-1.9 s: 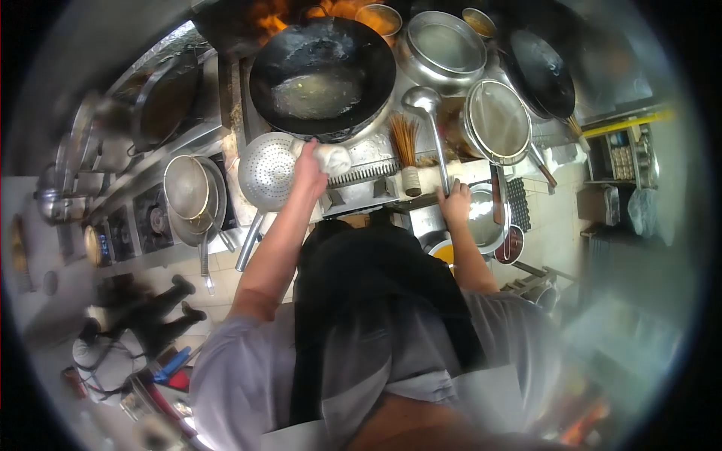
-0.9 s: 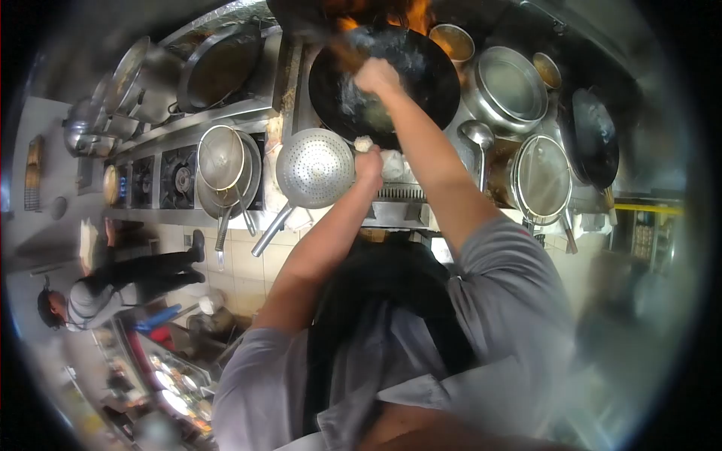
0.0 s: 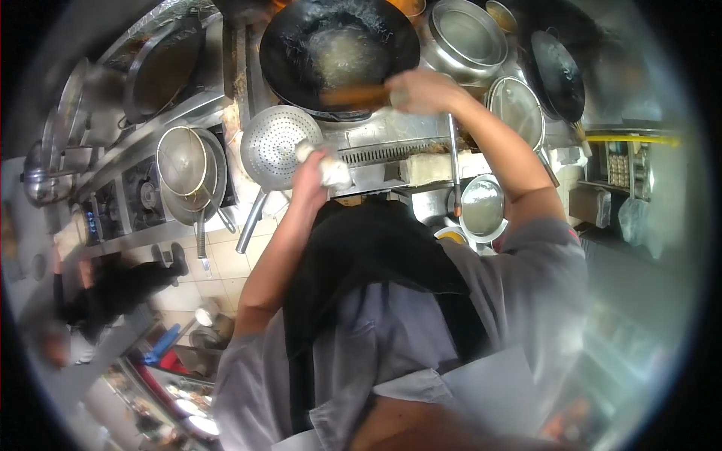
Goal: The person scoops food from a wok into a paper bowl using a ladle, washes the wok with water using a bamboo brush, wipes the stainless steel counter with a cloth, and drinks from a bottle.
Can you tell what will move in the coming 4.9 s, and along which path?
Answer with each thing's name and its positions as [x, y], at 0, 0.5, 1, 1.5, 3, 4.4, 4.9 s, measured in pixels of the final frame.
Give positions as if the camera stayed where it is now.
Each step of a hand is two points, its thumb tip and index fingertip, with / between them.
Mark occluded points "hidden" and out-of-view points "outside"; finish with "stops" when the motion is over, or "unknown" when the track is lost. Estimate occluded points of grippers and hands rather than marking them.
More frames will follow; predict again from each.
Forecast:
black wok: [340, 54] [340, 54] [340, 54] [342, 46] [386, 44] [340, 50] [337, 50]
bamboo wok brush: [363, 97] [380, 76] [315, 54] [289, 53] [359, 48] [306, 44] outside
white cloth: [327, 167] [328, 176] [348, 127] [352, 125] stops
left hand: [323, 151]/[329, 150] [315, 159]/[322, 157] [332, 108]/[343, 112] [343, 108]/[347, 110] [369, 139]/[346, 135] [346, 110]/[349, 115] [346, 113]/[349, 116]
right hand: [404, 95]/[393, 75] [406, 82]/[399, 72] [338, 67]/[336, 59] [317, 65]/[321, 60] [379, 94]/[384, 68] [337, 58]/[336, 50] [372, 1]/outside

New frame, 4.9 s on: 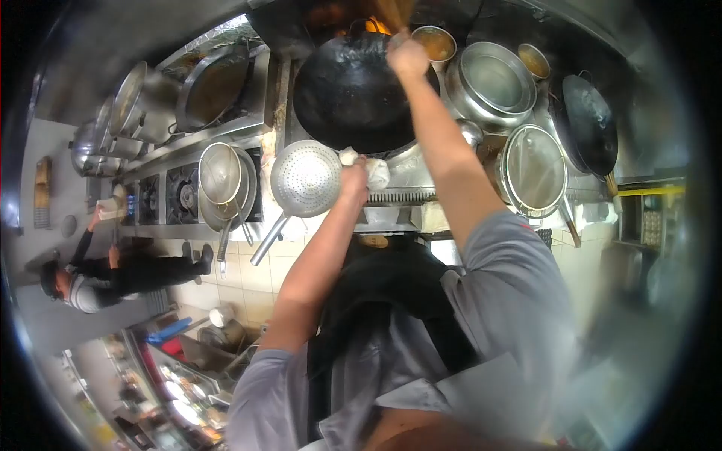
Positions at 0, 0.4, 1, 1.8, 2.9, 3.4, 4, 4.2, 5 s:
bamboo wok brush: [396, 20] [407, 90] [411, 21] [360, 130] [362, 86] [383, 80] [344, 89] [364, 133] [442, 178]
white cloth: [370, 170] [365, 182] [325, 241] [294, 233] [300, 228] [292, 224] [296, 232] [292, 233] [371, 161]
left hand: [362, 154]/[366, 158] [358, 170]/[362, 172] [319, 228]/[326, 227] [292, 223]/[298, 214] [300, 220]/[310, 217] [291, 215]/[301, 210] [295, 223]/[304, 215] [292, 223]/[302, 216] [366, 145]/[378, 146]
right hand: [392, 48]/[402, 41] [420, 93]/[416, 86] [405, 48]/[413, 42] [396, 125]/[398, 117] [377, 102]/[384, 96] [411, 101]/[423, 91] [361, 114]/[368, 103] [388, 133]/[389, 117] [436, 208]/[454, 196]

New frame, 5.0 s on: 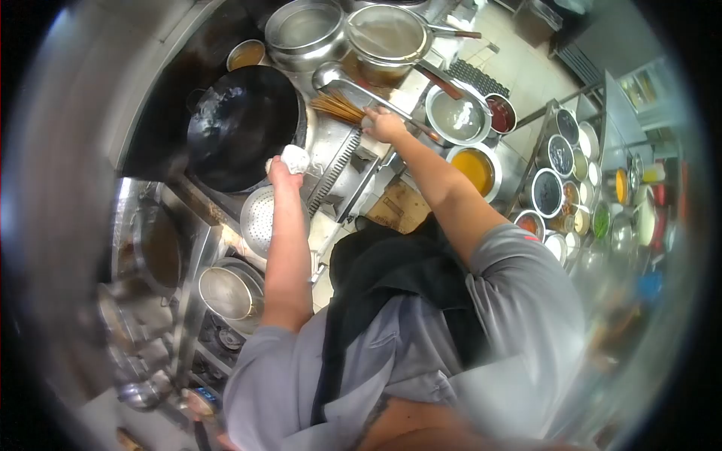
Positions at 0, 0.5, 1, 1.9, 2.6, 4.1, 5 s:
black wok: [244, 127] [263, 146] [302, 159] [486, 38] stops
white cloth: [292, 159] [318, 184] [356, 209] [529, 335] [497, 424] [558, 357] [509, 412]
left hand: [277, 153]/[285, 146] [305, 178]/[308, 171] [349, 206]/[363, 199] [539, 328]/[533, 321] unknown
right hand: [366, 131]/[365, 110] [438, 252]/[438, 243] [458, 280]/[460, 276] [528, 330]/[532, 319] [493, 414]/[489, 415] [548, 347]/[559, 350] [499, 401]/[503, 411]

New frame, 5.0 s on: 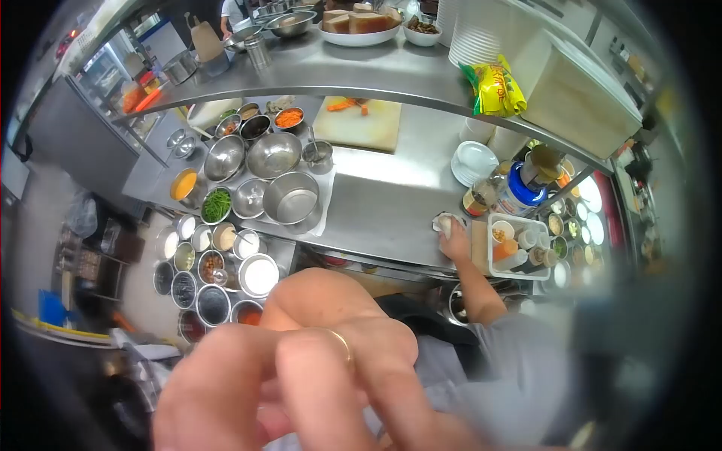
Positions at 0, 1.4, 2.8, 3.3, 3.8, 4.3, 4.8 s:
white cloth: [446, 224] [456, 235] stops

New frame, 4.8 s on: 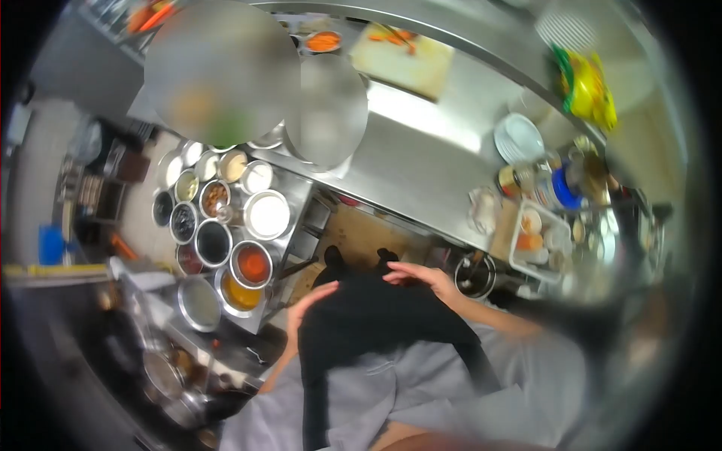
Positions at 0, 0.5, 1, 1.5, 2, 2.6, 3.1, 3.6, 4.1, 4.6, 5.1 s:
left hand: [324, 308]/[334, 289] [374, 282]/[374, 274] [344, 245]/[346, 239] [323, 233]/[329, 230] [354, 231]/[359, 229] [389, 246]/[392, 243] [386, 243]/[388, 239] [390, 245]/[394, 244] [352, 128]/[364, 105] [441, 47]/[414, 33] outside
right hand: [406, 296]/[392, 259] [444, 292]/[447, 272] [415, 276]/[418, 259] [381, 271]/[384, 256] [419, 277]/[423, 261] [446, 290]/[451, 276] [446, 297]/[451, 284] [436, 297]/[443, 284] [499, 256]/[491, 239] [438, 192]/[454, 180] [442, 190]/[454, 178]

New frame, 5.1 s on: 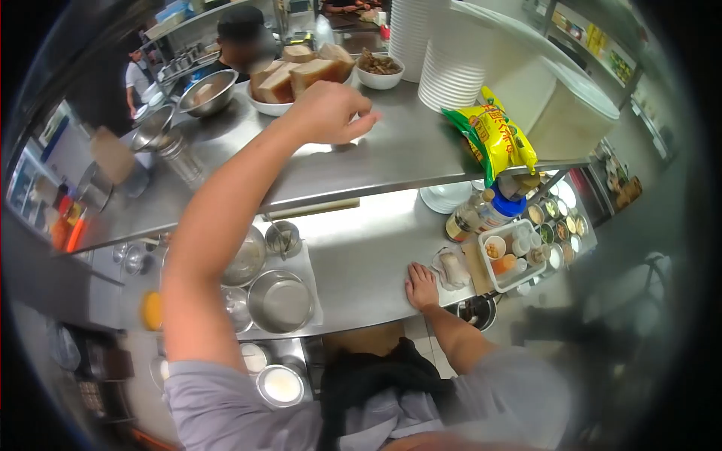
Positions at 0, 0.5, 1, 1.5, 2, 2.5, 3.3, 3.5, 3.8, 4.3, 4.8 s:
left hand: [374, 118]/[354, 119] [342, 99]/[340, 101] [321, 84]/[315, 88] [319, 81]/[315, 87] [319, 81]/[314, 87] [336, 92]/[328, 101] [425, 252]/[421, 239] [436, 243]/[426, 230] [454, 224]/[443, 218] [455, 202]/[452, 203] [457, 198]/[449, 201]
right hand: [409, 282]/[412, 266] [411, 283]/[414, 269] [495, 283]/[466, 278] [426, 317]/[427, 307] [423, 327]/[420, 307] [445, 362]/[456, 355] [454, 261]/[450, 260] [451, 254]/[450, 251] [451, 257]/[450, 255] [447, 257]/[448, 252] [445, 257]/[446, 252]

